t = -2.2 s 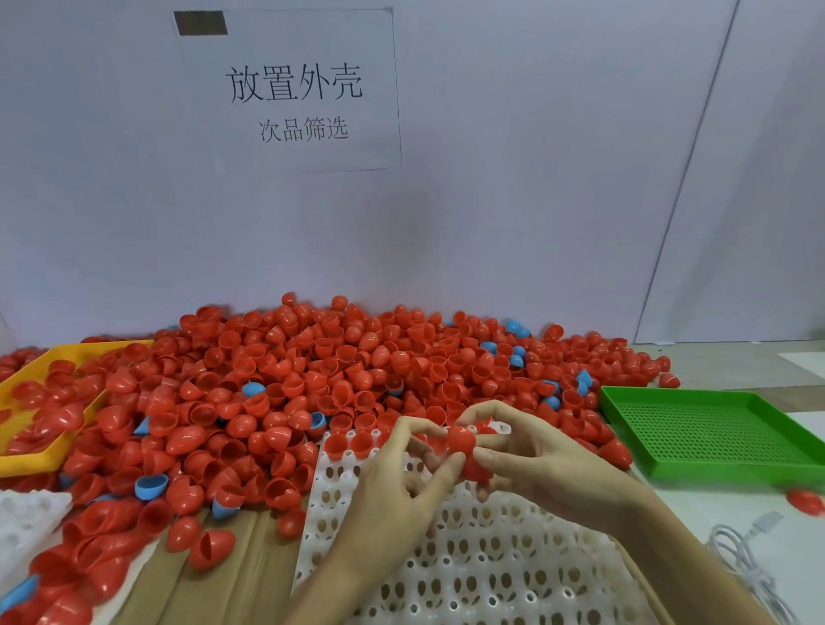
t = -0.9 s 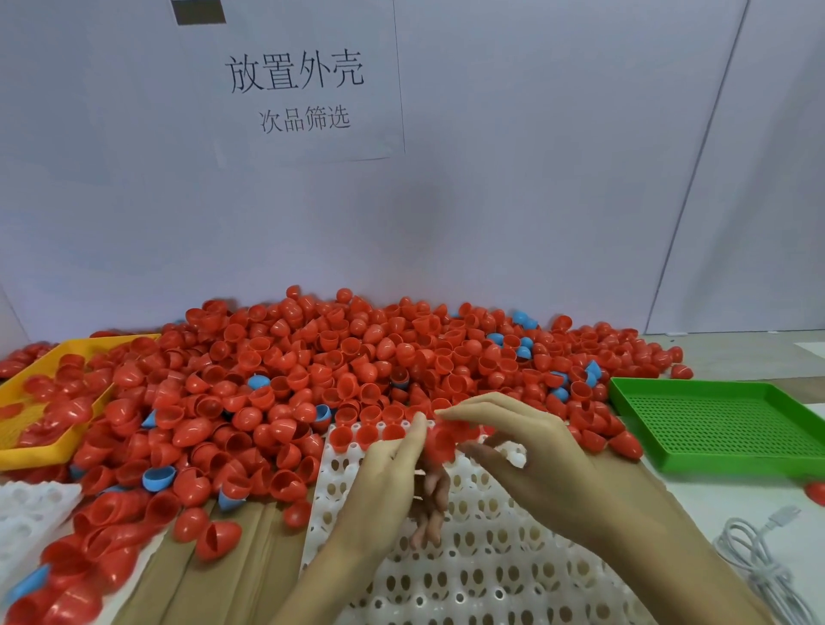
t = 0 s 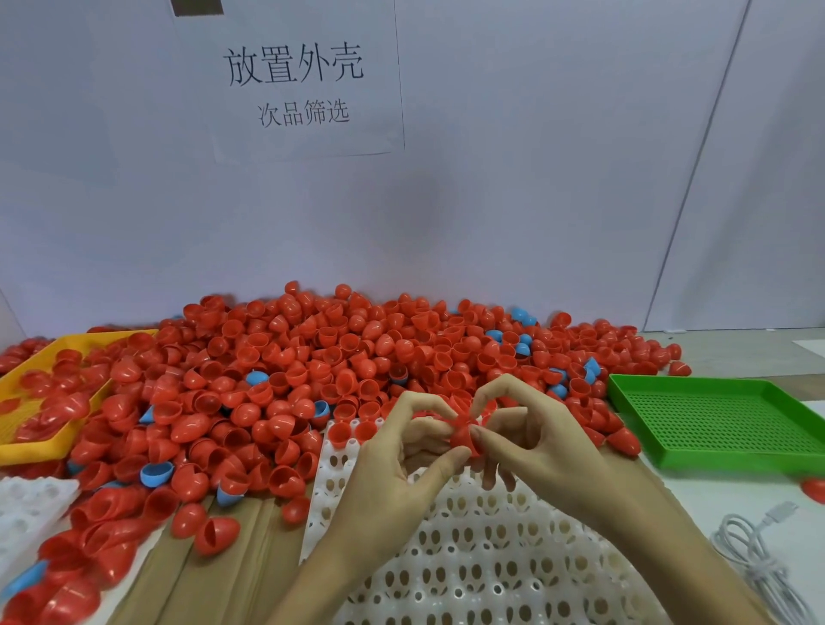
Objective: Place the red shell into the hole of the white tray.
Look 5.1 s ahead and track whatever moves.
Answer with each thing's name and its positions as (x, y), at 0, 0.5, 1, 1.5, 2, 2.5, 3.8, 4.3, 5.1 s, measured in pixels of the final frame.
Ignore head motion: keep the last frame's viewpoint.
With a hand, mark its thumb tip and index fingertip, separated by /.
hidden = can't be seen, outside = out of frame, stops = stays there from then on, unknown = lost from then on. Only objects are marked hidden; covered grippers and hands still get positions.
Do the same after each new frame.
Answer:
red hinged plastic shell: (464, 433) (532, 409) (514, 411) stops
red hinged plastic shell: hidden hidden hidden hidden hidden (490, 414) (439, 427) (458, 441) (447, 465)
left hand: (466, 450)/(459, 417) (491, 499)/(486, 495) (486, 496)/(482, 500) (480, 483)/(478, 496) (479, 483)/(479, 495) (473, 441)/(439, 393) (441, 439)/(425, 430) (439, 420)/(445, 438) (426, 407)/(438, 473)
right hand: (470, 429)/(469, 408) (532, 406)/(524, 399) (513, 416)/(505, 403) (467, 368)/(469, 354) (441, 365)/(455, 344) (489, 387)/(467, 400) (474, 447)/(460, 410) (480, 432)/(470, 443) (458, 468)/(435, 450)

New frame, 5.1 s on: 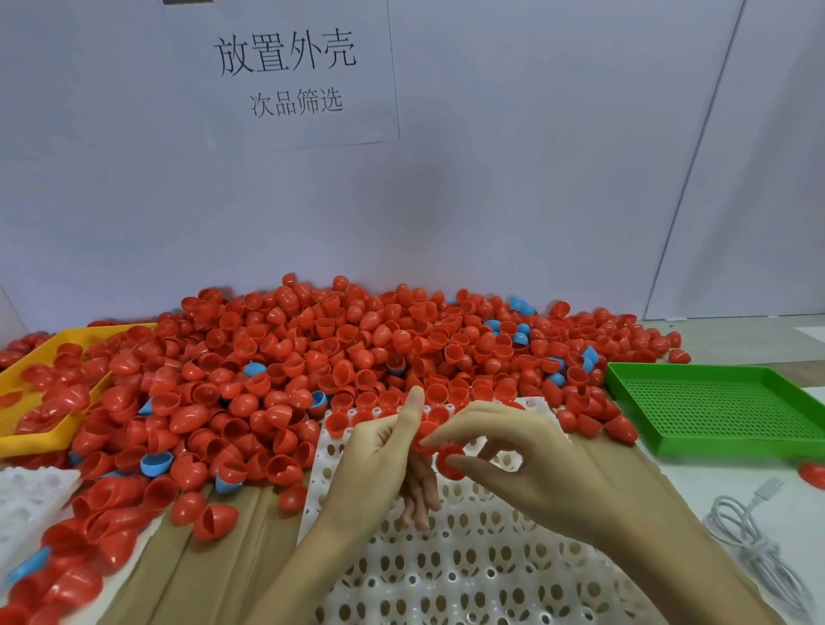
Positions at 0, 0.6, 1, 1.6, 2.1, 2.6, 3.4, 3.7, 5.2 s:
red hinged plastic shell: (440, 451) (543, 395) (537, 402) (530, 398) stops
red hinged plastic shell: hidden hidden hidden hidden hidden (459, 370) (431, 404) (433, 408) (453, 433)
left hand: (419, 395)/(433, 460) (425, 410)/(442, 464) (428, 409)/(446, 471) (428, 411)/(442, 470) (425, 409)/(441, 469) (443, 424)/(422, 402) (434, 423)/(428, 414) (433, 426)/(434, 409) (430, 406)/(445, 419)
right hand: (452, 455)/(428, 437) (550, 394)/(536, 381) (541, 399)/(528, 391) (533, 369)/(524, 348) (453, 357)/(454, 349) (474, 381)/(465, 386) (483, 357)/(473, 313) (501, 388)/(482, 383) (465, 434)/(454, 411)

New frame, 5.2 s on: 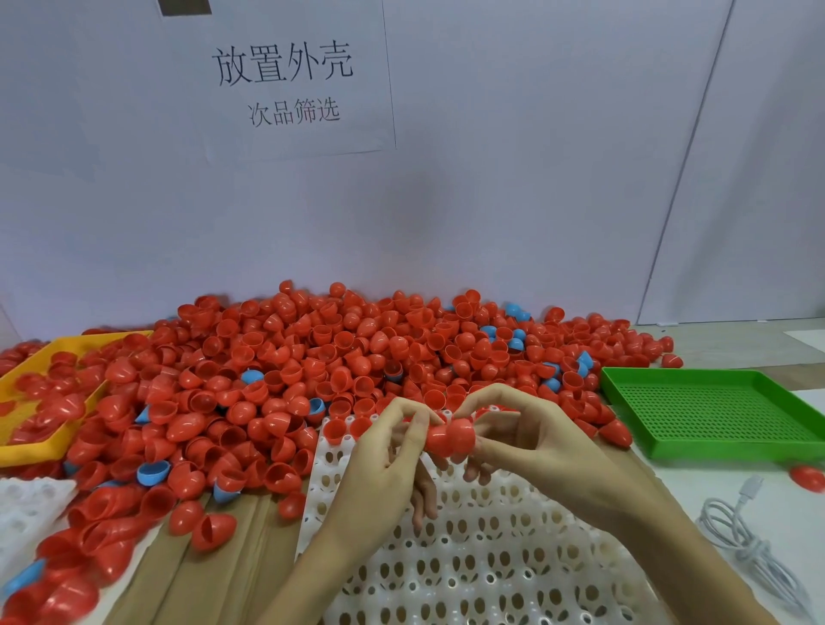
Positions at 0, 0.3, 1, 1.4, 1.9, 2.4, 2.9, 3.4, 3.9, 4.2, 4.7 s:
red hinged plastic shell: (451, 439) (458, 460) (439, 437) (350, 443) (329, 467) stops
red hinged plastic shell: hidden hidden hidden hidden hidden hidden hidden hidden (351, 357) (333, 337) (435, 426)
left hand: (429, 413)/(443, 425) (438, 416)/(453, 432) (433, 417)/(416, 431) (507, 560)/(421, 568) (494, 571)/(413, 562) (496, 551)/(417, 561) (403, 408)/(411, 412) (362, 358)/(347, 347) (351, 353)/(351, 345) (326, 333)/(335, 313) (407, 412)/(428, 394)
right hand: (464, 440)/(452, 417) (457, 436)/(460, 464) (444, 424)/(439, 419) (351, 426)/(354, 425) (326, 444)/(337, 440) (499, 395)/(483, 410) (507, 389)/(494, 412) (506, 388)/(496, 414) (508, 386)/(496, 413) (507, 385)/(496, 411) (461, 436)/(446, 406)

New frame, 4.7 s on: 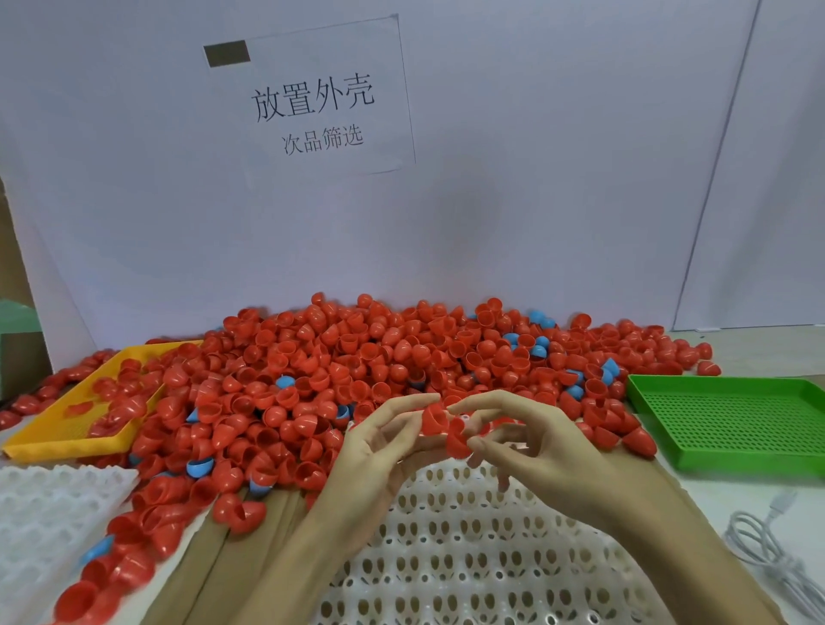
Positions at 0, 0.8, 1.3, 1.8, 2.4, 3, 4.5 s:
red hinged plastic shell: (446, 429) (458, 450) (465, 456) (378, 459) stops
left hand: (419, 415)/(440, 398) (457, 464)/(457, 416) (388, 415)/(379, 395) (320, 418)/(325, 410) (337, 417)/(340, 414) (367, 424)/(374, 424) (459, 441)/(462, 414)
right hand: (469, 438)/(455, 409) (470, 446)/(462, 433) (469, 455)/(459, 439) (382, 452)/(370, 448) (436, 433)/(426, 437) (524, 394)/(510, 396) (487, 416)/(475, 395)

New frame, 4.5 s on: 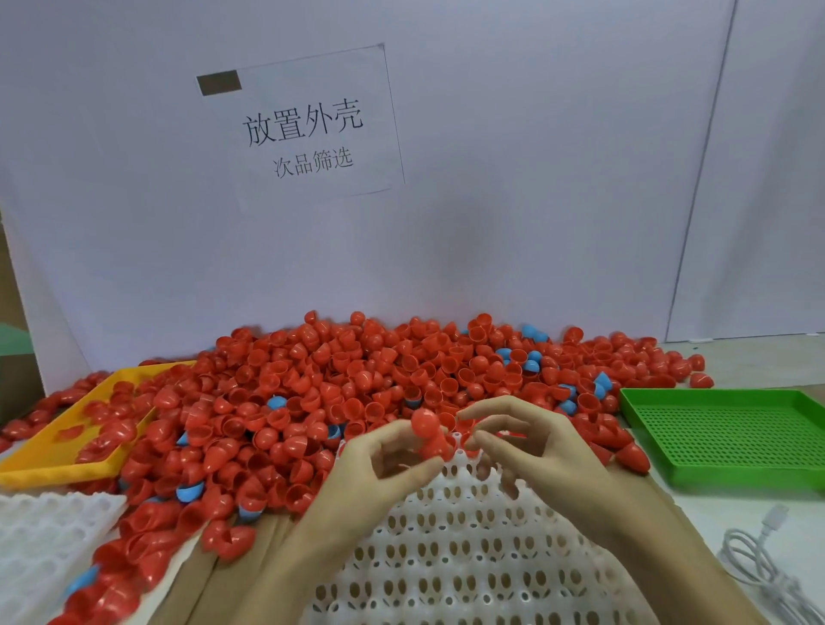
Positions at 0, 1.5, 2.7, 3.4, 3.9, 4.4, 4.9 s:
red hinged plastic shell: (431, 434) (421, 485) (396, 466) (393, 481) stops
red hinged plastic shell: hidden hidden hidden hidden hidden (468, 383) (421, 439)
left hand: (447, 462)/(450, 434) (407, 423)/(403, 526) (316, 416)/(328, 420) (351, 441)/(351, 448) (353, 437)/(357, 449) (354, 435)/(356, 451) (421, 466)/(408, 406)
right hand: (474, 435)/(463, 414) (440, 484)/(433, 481) (400, 460)/(396, 457) (407, 422)/(408, 419) (452, 396)/(443, 388) (459, 385)/(454, 384) (440, 446)/(433, 444)

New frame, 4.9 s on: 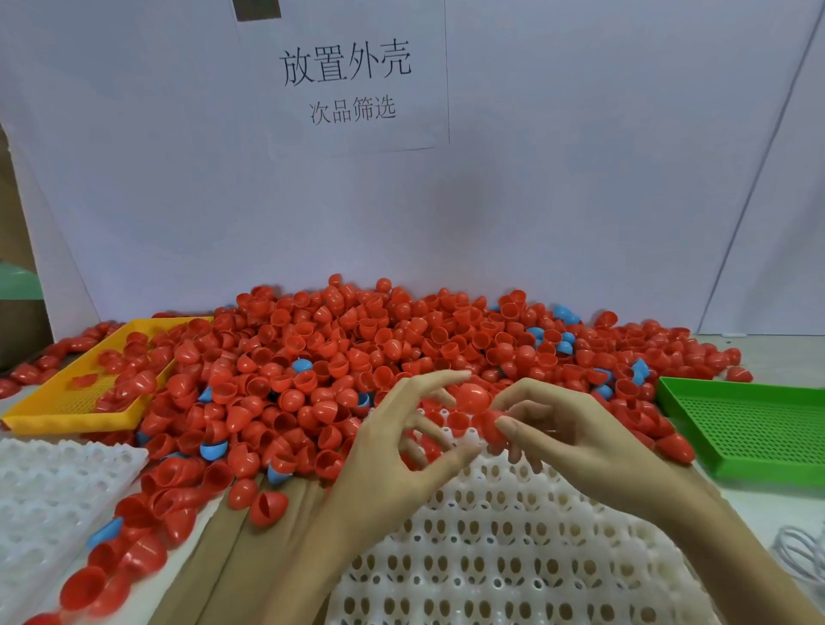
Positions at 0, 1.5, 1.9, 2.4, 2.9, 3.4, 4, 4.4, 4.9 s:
red hinged plastic shell: (480, 412) (467, 430) (458, 436) (488, 448) (461, 457) stops
red hinged plastic shell: hidden hidden hidden hidden hidden hidden hidden (432, 327) (477, 367)
left hand: (480, 441)/(468, 377) (437, 393)/(450, 484) (439, 388)/(465, 444) (405, 385)/(426, 422) (414, 421)/(399, 471) (437, 434)/(418, 482) (417, 325)/(407, 323) (422, 339)/(428, 329) (491, 369)/(479, 361)
right hand: (498, 421)/(487, 419) (502, 422)/(481, 408) (501, 450)/(489, 442) (499, 450)/(488, 439) (465, 443)/(457, 440) (556, 387)/(533, 401) (556, 378)/(535, 400) (557, 376)/(537, 398) (547, 384)/(532, 390)

